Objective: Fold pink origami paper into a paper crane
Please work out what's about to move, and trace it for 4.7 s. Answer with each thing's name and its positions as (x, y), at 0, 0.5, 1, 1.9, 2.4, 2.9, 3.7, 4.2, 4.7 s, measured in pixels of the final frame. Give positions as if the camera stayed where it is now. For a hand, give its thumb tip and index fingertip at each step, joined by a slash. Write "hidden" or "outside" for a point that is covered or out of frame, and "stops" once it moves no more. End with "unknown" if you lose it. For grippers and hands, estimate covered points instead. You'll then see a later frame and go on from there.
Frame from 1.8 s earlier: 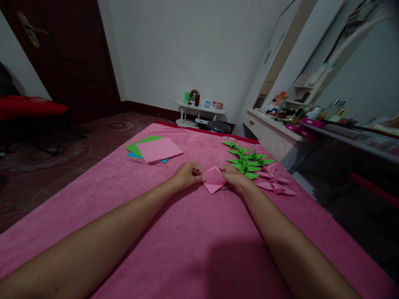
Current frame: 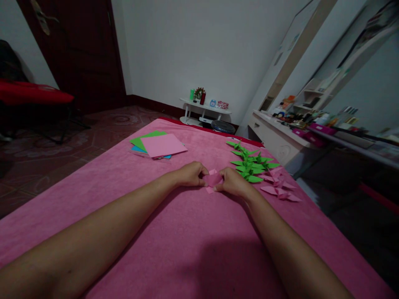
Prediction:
left hand: (205, 185)/(204, 186) (205, 184)/(205, 184) (203, 184)/(206, 187) (203, 186)/(205, 187) (205, 186)/(203, 188) (206, 187)/(206, 189) (203, 189)/(210, 194) (202, 188)/(208, 192) (201, 187)/(210, 191)
right hand: (215, 189)/(217, 187) (215, 187)/(217, 186) (215, 187)/(216, 187) (217, 189)/(213, 187) (220, 189)/(216, 187) (220, 189)/(213, 191) (223, 191)/(217, 197) (216, 189)/(210, 190) (217, 191)/(213, 195)

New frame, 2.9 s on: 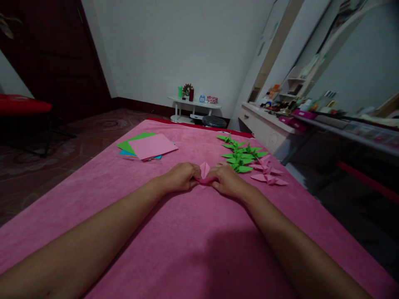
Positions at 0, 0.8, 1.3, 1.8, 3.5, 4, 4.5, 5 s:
left hand: (198, 182)/(199, 185) (195, 184)/(202, 189) (194, 184)/(201, 187) (193, 183)/(202, 185) (212, 195)/(201, 192) (203, 163)/(200, 165) (207, 175)/(203, 172) (196, 173)/(195, 169)
right hand: (212, 183)/(205, 185) (214, 185)/(209, 190) (208, 183)/(202, 184) (209, 185)/(205, 190) (208, 186)/(210, 181) (209, 177)/(214, 165) (208, 176)/(212, 164) (207, 171)/(211, 171)

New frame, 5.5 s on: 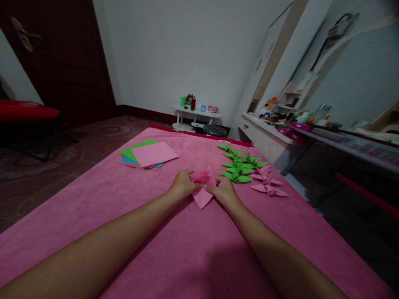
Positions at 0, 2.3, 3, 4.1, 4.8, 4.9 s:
partly folded pink origami paper: (202, 187) (209, 181) (208, 180) (209, 182) stops
left hand: (202, 186)/(200, 178) (206, 179)/(205, 182) (206, 180)/(205, 183) (210, 182)/(207, 183) (204, 183)/(202, 175) (205, 182)/(203, 183)

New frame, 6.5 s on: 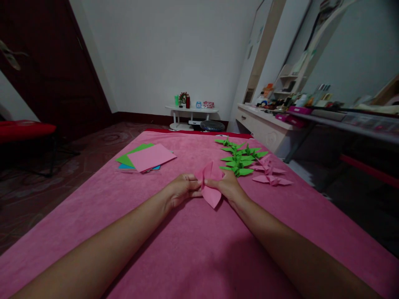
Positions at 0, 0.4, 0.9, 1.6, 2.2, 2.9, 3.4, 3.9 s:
left hand: (203, 186)/(206, 182) (206, 182)/(207, 185) (207, 177)/(209, 182) (207, 178)/(208, 181) (205, 183)/(206, 183) (204, 189)/(206, 185) (212, 188)/(209, 185) (205, 181)/(206, 181)
right hand: (204, 181)/(208, 178) (205, 183)/(208, 179) (205, 184)/(208, 180) (204, 184)/(209, 180) (207, 183)/(211, 179) (206, 189)/(207, 182) stops

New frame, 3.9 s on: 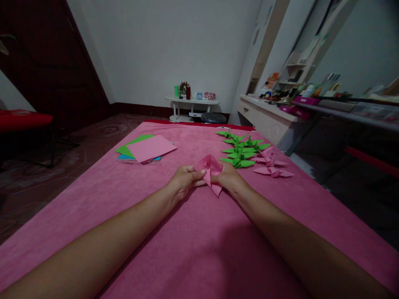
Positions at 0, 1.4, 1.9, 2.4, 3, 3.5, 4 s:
left hand: (207, 172)/(207, 172) (202, 177)/(198, 181) (202, 179)/(197, 183) (200, 176)/(201, 183) (202, 181)/(200, 184) stops

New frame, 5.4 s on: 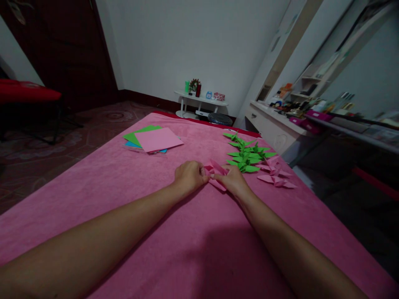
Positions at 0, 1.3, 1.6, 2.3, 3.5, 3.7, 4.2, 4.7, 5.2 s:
partly folded pink origami paper: (216, 174) (205, 148) (206, 151) (207, 158) (208, 159) (208, 159) (207, 159) (207, 159) (203, 155)
left hand: (208, 176)/(201, 175) (207, 155)/(204, 155) (208, 158)/(204, 158) (211, 164)/(208, 165) (205, 165)/(206, 163) (205, 165)/(207, 162) (206, 167)/(208, 163) (211, 168)/(209, 165) (204, 164)/(204, 162)

